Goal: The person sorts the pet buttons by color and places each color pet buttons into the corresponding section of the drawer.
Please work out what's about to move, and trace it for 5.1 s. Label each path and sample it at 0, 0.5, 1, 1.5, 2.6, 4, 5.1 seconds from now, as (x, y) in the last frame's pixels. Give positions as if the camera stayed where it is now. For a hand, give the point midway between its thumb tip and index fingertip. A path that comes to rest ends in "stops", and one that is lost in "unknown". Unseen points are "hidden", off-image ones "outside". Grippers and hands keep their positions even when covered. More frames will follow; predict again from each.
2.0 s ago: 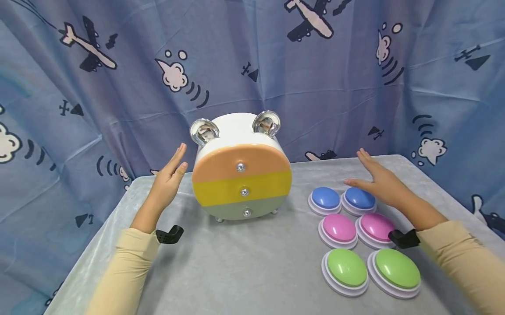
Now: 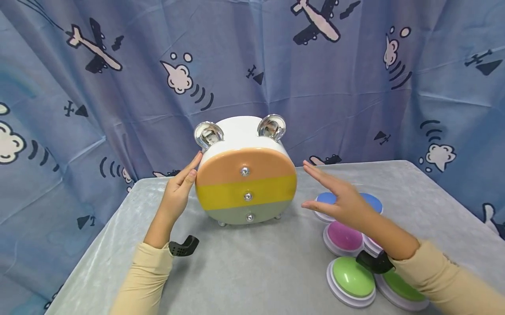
orange drawer with silver knob: (245, 168) (245, 168) (245, 168) (245, 168) (245, 166) (247, 174) (249, 188)
right hand: (311, 185) (294, 189) (275, 190) (266, 184) (253, 175) (253, 181) (254, 207)

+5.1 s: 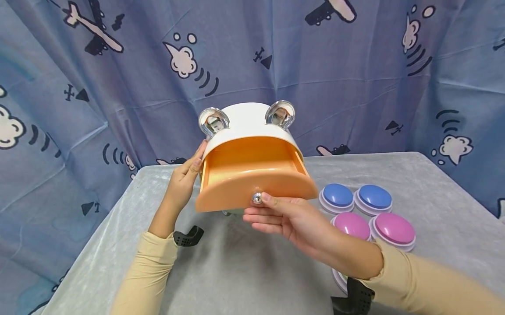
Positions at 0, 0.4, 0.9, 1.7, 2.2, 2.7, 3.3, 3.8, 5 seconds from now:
orange drawer with silver knob: (256, 179) (257, 182) (258, 186) (259, 191) stops
right hand: (261, 201) (263, 205) (266, 213) (267, 219) (268, 219) (279, 237) (342, 180) (348, 168) (343, 189)

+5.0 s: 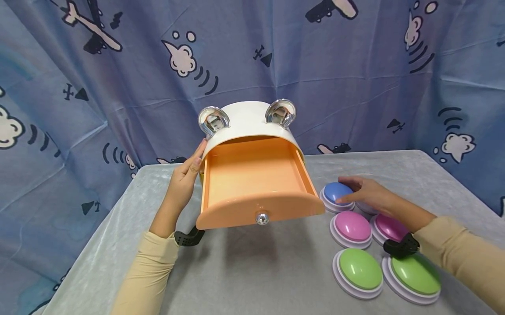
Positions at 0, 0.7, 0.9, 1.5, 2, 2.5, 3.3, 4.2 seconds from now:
blue pet button: (337, 196) (337, 196) (336, 196) (336, 177) (337, 162) (335, 150) (311, 142) (258, 158)
right hand: (344, 188) (344, 194) (342, 193) (343, 175) (346, 160) (345, 146) (322, 136) (269, 154)

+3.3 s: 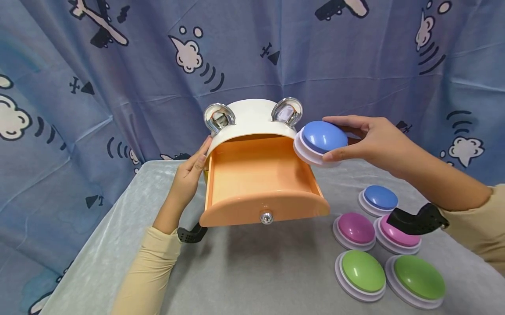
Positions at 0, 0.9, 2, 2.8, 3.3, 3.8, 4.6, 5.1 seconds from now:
blue pet button: (321, 143) (267, 158) (241, 174) (237, 180) stops
right hand: (329, 137) (275, 153) (251, 171) (248, 176) (244, 176) (244, 177) (254, 170) (302, 148)

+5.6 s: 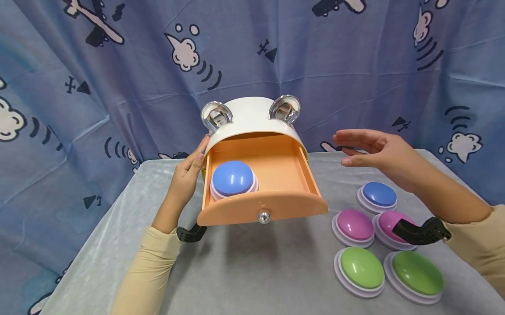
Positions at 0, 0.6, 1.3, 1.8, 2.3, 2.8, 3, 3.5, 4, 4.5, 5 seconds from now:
blue pet button: (377, 197) (377, 197) (377, 197) (377, 197) (377, 196) (377, 196) (381, 188) (368, 163) (348, 155) (332, 147) (303, 154)
right hand: (346, 148) (377, 163) (393, 181) (391, 187) (388, 191) (388, 191) (393, 183) (379, 159) (359, 150) (343, 141) (314, 147)

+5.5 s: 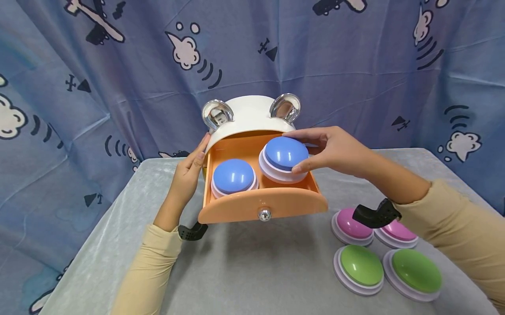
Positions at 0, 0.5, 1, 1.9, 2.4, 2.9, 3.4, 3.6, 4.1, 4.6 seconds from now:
blue pet button: (284, 159) (283, 165) (282, 170) stops
right hand: (296, 153) (292, 159) (290, 167) (292, 169) (306, 151) (306, 205) (286, 236) (278, 246) (268, 231) (269, 219)

